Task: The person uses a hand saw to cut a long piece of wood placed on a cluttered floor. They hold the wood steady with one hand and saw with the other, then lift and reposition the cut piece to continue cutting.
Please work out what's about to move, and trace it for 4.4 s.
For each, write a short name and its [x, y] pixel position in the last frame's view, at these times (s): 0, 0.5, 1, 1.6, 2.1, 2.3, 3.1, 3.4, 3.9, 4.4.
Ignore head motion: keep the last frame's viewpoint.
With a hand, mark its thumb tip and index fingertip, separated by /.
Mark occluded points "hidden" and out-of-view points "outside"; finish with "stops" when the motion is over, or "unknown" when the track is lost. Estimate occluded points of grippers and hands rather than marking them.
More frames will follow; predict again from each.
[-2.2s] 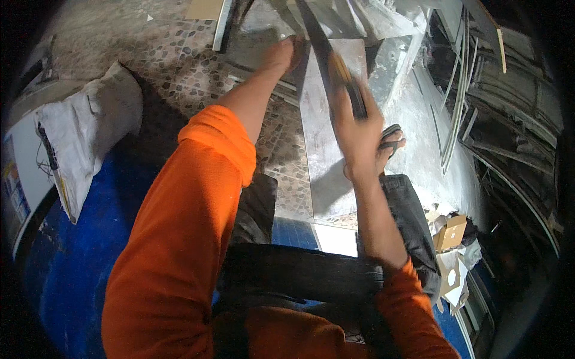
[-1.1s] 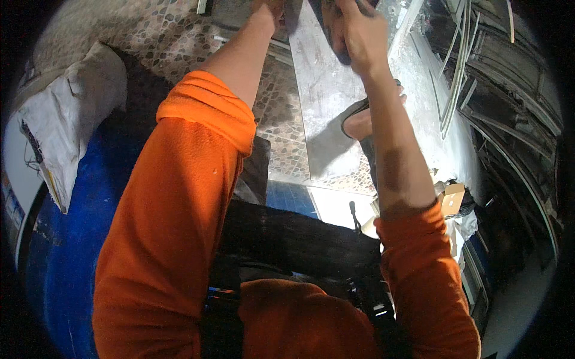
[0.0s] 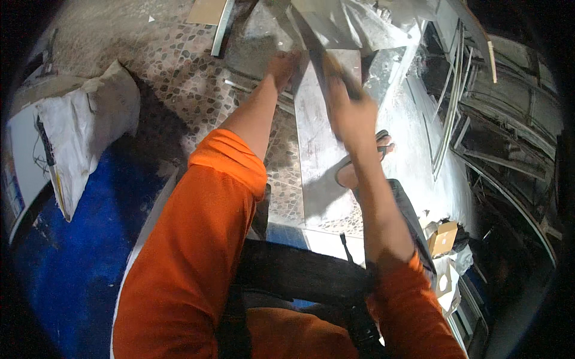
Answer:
hand saw with yellow and black handle: [323, 56] [333, 67] [339, 82] [355, 145] [345, 145] [331, 92] [348, 154] [326, 61] [319, 59] [326, 66]
right hand: [342, 97]/[346, 91] [345, 100]/[346, 106] [362, 120]/[364, 112] [376, 184]/[378, 164] [358, 191]/[365, 167] [347, 143]/[354, 124] [365, 202]/[371, 179] [340, 88]/[343, 94] [342, 97]/[343, 93] [337, 91]/[340, 87]

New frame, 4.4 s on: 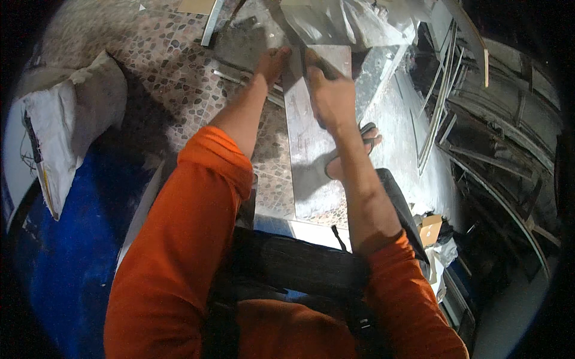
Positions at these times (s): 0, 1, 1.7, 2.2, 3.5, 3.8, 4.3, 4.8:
hand saw with yellow and black handle: [311, 61] [296, 60] [324, 141] [325, 145] [344, 172] [323, 122] [317, 131] [321, 127]
long grey wooden board: [314, 133] [306, 130] stops
left hand: [288, 47]/[285, 53] [282, 49]/[279, 54] [276, 53]/[270, 58] [283, 54]/[278, 59] [277, 54]/[274, 60] [280, 47]/[279, 53] [276, 48]/[274, 54] [279, 48]/[276, 58]
right hand: [321, 85]/[324, 81] [313, 81]/[314, 81] [347, 180]/[350, 164] [342, 178]/[349, 161] [368, 236]/[374, 220] [335, 154]/[343, 138] [333, 163]/[336, 150] [331, 160]/[337, 142]

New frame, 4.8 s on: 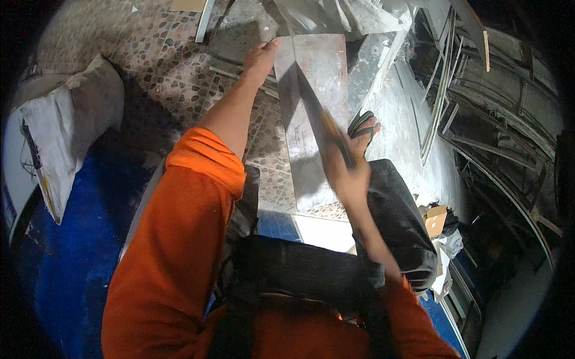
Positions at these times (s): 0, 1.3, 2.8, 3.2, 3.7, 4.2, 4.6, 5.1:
hand saw with yellow and black handle: [323, 117] [332, 170] [327, 158] [322, 134] [340, 164] [329, 173] [324, 145] [328, 168]
long grey wooden board: [311, 122] [317, 121] [316, 100] stops
left hand: [280, 39]/[277, 49] [278, 42]/[268, 47] [280, 64]/[276, 73] [286, 63]/[276, 67] [287, 60]/[275, 60] [283, 64]/[273, 66] stops
right hand: [334, 151]/[341, 133] [345, 208]/[348, 188] [346, 220]/[353, 188] [333, 165]/[340, 154] [359, 220]/[366, 202] [342, 214]/[349, 191] [334, 171]/[341, 157] [336, 197]/[343, 181]

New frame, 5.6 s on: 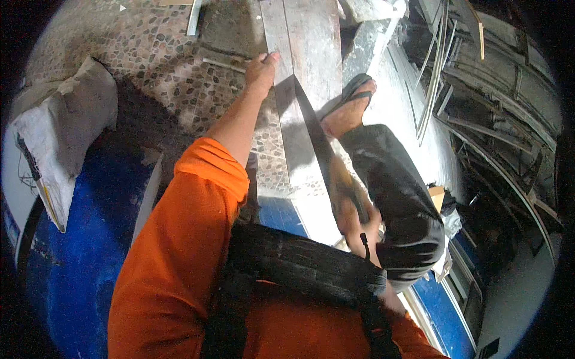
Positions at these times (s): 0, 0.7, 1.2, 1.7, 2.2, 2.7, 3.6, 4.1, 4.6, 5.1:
hand saw with yellow and black handle: [330, 160] [328, 119] [315, 109] [315, 84] [295, 84] [323, 125] [327, 169] [323, 162] [313, 143] [315, 144]
long grey wooden board: [311, 81] [321, 79] [314, 78] [323, 61] [300, 56] [319, 62] [310, 68] stops
left hand: [278, 51]/[268, 54] [288, 52]/[277, 54] [284, 72]/[277, 74] [293, 80]/[291, 82] [278, 80]/[276, 80] [287, 72]/[276, 71] [282, 73]/[271, 71] [285, 74]/[274, 71] [279, 72]/[265, 69] [283, 74]/[273, 71]
right hand: [342, 186]/[347, 172] [334, 147]/[338, 136] [328, 119]/[328, 117] [322, 101]/[322, 93] [311, 96]/[310, 89] [328, 155]/[338, 143] [336, 198]/[341, 182] [330, 185]/[336, 170] [322, 177]/[326, 163] [322, 174]/[327, 161]

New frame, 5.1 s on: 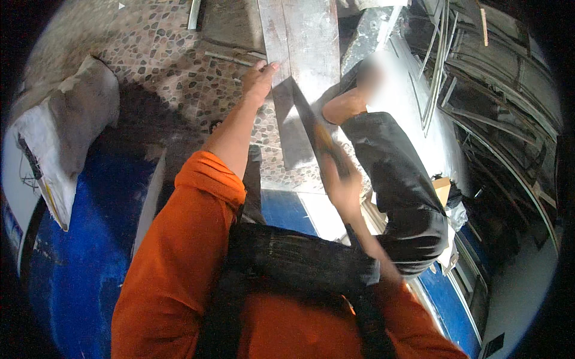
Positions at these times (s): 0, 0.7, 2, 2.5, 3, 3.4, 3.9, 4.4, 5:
hand saw with yellow and black handle: [316, 130] [305, 123] [306, 113] [310, 126] [308, 103] [315, 105] [318, 106] [314, 123] [330, 191]
long grey wooden board: [307, 57] [299, 61] [310, 58] [309, 61] [306, 47] [316, 43] [323, 50] [312, 54] [309, 50]
left hand: [280, 64]/[269, 63] [281, 69]/[274, 67] [280, 60]/[270, 59] [277, 81]/[273, 80] [282, 102]/[280, 97] [289, 67]/[277, 65] [291, 69]/[282, 68] [291, 67]/[279, 64] [278, 66]/[271, 66]
right hand: [326, 159]/[329, 147] [326, 144]/[326, 138] [311, 135]/[315, 130] [313, 140]/[317, 132] [312, 117]/[316, 107] [320, 127]/[325, 118] [321, 125]/[323, 123] [325, 153]/[324, 148] [339, 222]/[344, 205]

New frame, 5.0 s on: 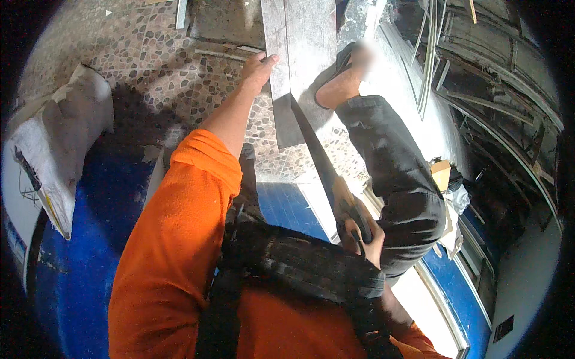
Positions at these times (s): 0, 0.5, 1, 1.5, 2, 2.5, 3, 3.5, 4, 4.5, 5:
hand saw with yellow and black handle: [331, 178] [320, 131] [328, 169] [330, 174] [325, 181] [307, 117] [329, 176] [331, 184] [326, 188] [330, 192] [319, 161]
left hand: [272, 58]/[266, 58] [286, 62]/[278, 63] [283, 78]/[279, 74] [283, 79]/[280, 73] [284, 77]/[280, 73] [290, 69]/[284, 69] [279, 39]/[282, 59] [274, 40]/[273, 63] [276, 40]/[275, 65] [277, 39]/[275, 65] [282, 43]/[279, 63]
right hand: [342, 209]/[346, 192] [328, 152]/[330, 140] [340, 199]/[343, 183] [344, 208]/[347, 194] [339, 213]/[343, 200] [316, 131]/[313, 128] [340, 204]/[342, 190] [346, 215]/[347, 200] [341, 220]/[341, 207] [348, 225]/[351, 211] [329, 190]/[331, 181]

